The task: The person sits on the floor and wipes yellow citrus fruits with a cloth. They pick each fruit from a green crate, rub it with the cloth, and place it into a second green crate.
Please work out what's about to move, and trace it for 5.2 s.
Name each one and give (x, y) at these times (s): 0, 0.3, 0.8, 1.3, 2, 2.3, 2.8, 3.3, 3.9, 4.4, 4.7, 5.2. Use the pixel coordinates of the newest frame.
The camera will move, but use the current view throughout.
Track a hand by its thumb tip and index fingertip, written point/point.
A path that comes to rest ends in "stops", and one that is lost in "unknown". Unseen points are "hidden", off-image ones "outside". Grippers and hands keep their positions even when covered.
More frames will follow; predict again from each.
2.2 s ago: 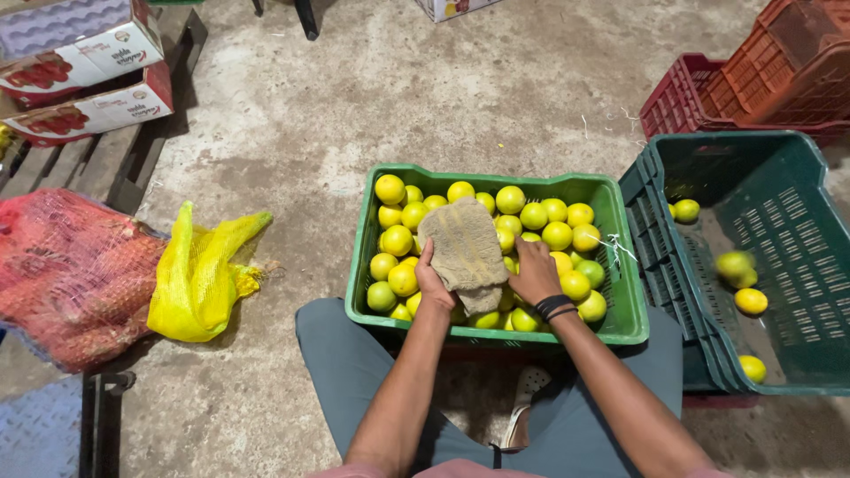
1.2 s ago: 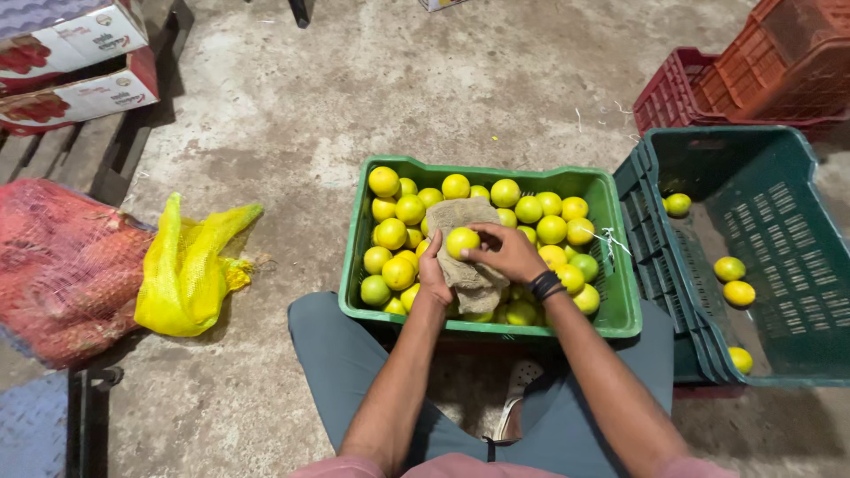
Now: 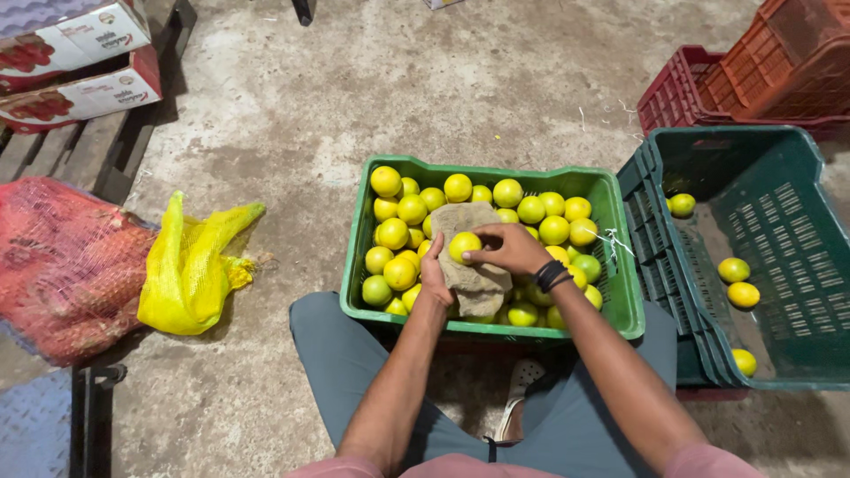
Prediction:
yellow citrus fruit: (465, 247) (472, 221) (471, 248) (474, 255) (473, 247) (478, 229) (478, 228) (478, 223) (479, 236) (483, 219) (481, 236) (483, 220)
right hand: (469, 258)/(474, 235) (476, 245)/(478, 208) (474, 252)/(482, 238) (475, 263)/(472, 232) (476, 262)/(477, 231) (475, 252)/(477, 210) (473, 247)/(472, 209) (476, 243)/(476, 205) (482, 254)/(478, 219) (479, 244)/(474, 208) (479, 259)/(469, 223) (479, 244)/(478, 211)

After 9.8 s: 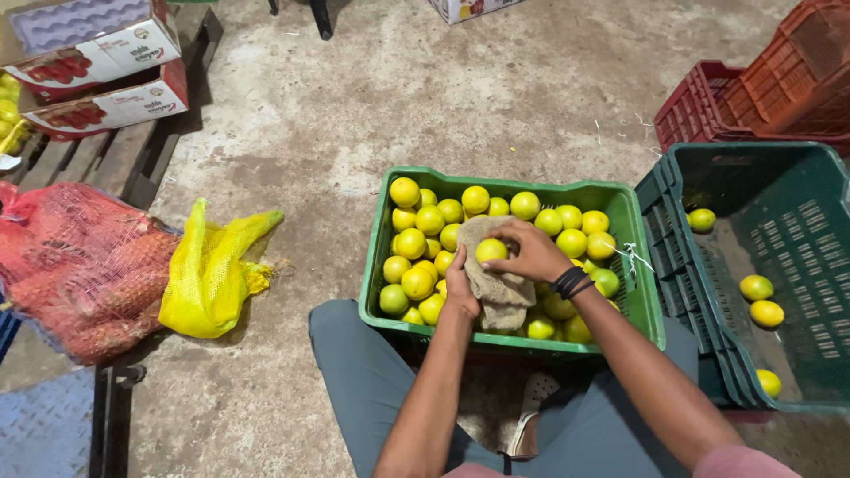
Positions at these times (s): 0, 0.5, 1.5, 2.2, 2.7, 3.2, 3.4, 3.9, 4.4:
yellow citrus fruit: (491, 254) (492, 256) (497, 260) (508, 262) (515, 276) (695, 224) hidden hidden hidden
yellow-green citrus fruit: (525, 204) (525, 204) (525, 204) (525, 204) (525, 204) (525, 204) (525, 204) (524, 202) (495, 261)
left hand: (462, 245)/(489, 239) (465, 248)/(492, 242) (469, 248)/(498, 246) (472, 250)/(500, 247) (470, 252)/(500, 249) (450, 251)/(479, 240) (446, 253)/(476, 241) (447, 251)/(478, 241) (464, 250)/(486, 242)
right hand: (488, 269)/(488, 237) (490, 269)/(491, 237) (492, 268)/(495, 247) (498, 272)/(502, 247) (512, 289)/(509, 261) (615, 233)/(628, 214) (558, 227)/(565, 201) (515, 217)/(519, 187) (489, 280)/(495, 243)

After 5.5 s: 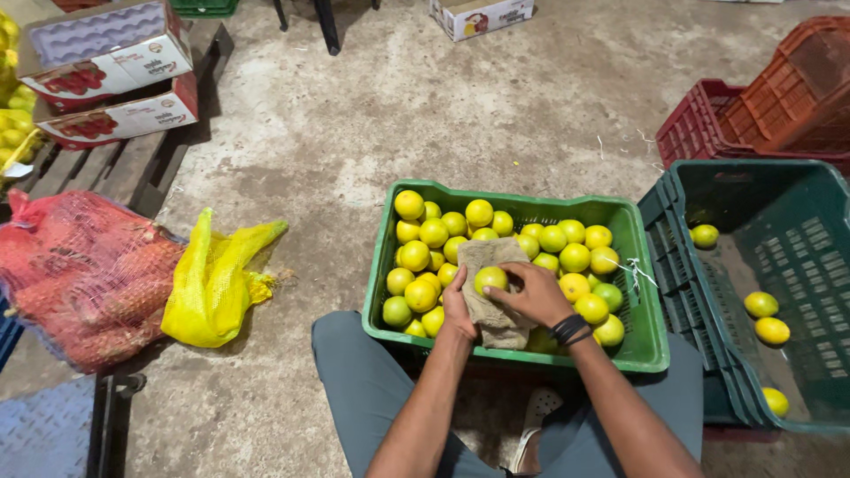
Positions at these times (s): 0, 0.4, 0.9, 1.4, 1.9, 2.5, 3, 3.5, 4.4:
yellow-green citrus fruit: (490, 281) (497, 270) (502, 266) (506, 252) (490, 277) (496, 272) (496, 267) (496, 270) (496, 259)
right hand: (487, 292)/(497, 267) (492, 287)/(505, 254) (497, 285)/(496, 249) (501, 275)/(500, 242) (489, 290)/(491, 257) (489, 291)/(494, 253) (491, 288)/(499, 252) (486, 288)/(503, 251) (492, 278)/(495, 241)

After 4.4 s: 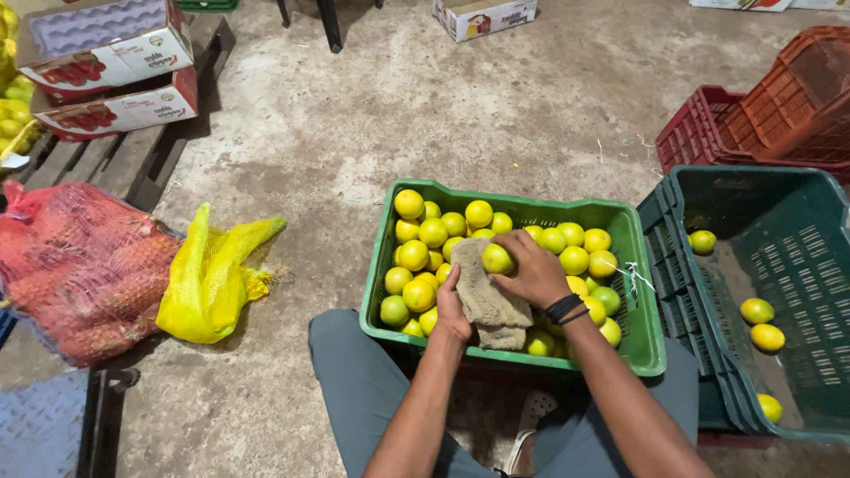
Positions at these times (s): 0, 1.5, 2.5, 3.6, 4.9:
yellow-green citrus fruit: (498, 258) (494, 273) (493, 278) stops
right hand: (493, 277)/(498, 240) (495, 280)/(506, 248) (493, 290)/(483, 261) (493, 300)/(493, 264) (499, 300)/(495, 263)

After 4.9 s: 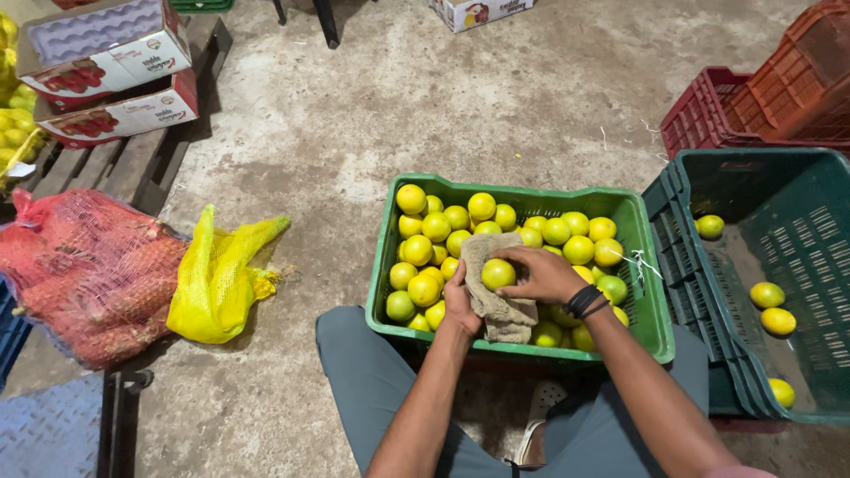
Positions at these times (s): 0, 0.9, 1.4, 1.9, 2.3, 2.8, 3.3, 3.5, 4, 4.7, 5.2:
grey-beige wiping cloth: (498, 287) (502, 289) (495, 285) (495, 287) (492, 282) (491, 280) (492, 274) (484, 274) (483, 275) (493, 284) (498, 276)
yellow-green citrus fruit: (498, 275) (502, 280) (495, 272) (493, 278) (499, 273) (497, 264) (748, 244) (807, 271) (813, 294) hidden hidden
yellow-green citrus fruit: (555, 231) (555, 231) (555, 231) (555, 231) (555, 231) (555, 231) (555, 231) (555, 231) (554, 225) (498, 270) (506, 259)
left hand: (461, 259)/(492, 253) (465, 261)/(496, 256) (457, 262)/(489, 256) (458, 260)/(485, 255) (454, 256)/(484, 247) (461, 254)/(488, 246) (455, 255)/(484, 248) (458, 256)/(473, 248) (459, 261)/(470, 250) (467, 256)/(495, 252) (468, 250)/(494, 243)
right hand: (501, 294)/(495, 257) (497, 300)/(485, 262) (496, 295)/(488, 257) (492, 297)/(486, 263) (497, 295)/(495, 257) (494, 284)/(498, 248) (676, 226)/(713, 206) (584, 245)/(597, 222) (549, 246)/(544, 216) (484, 280)/(495, 253) (494, 271)/(502, 241)

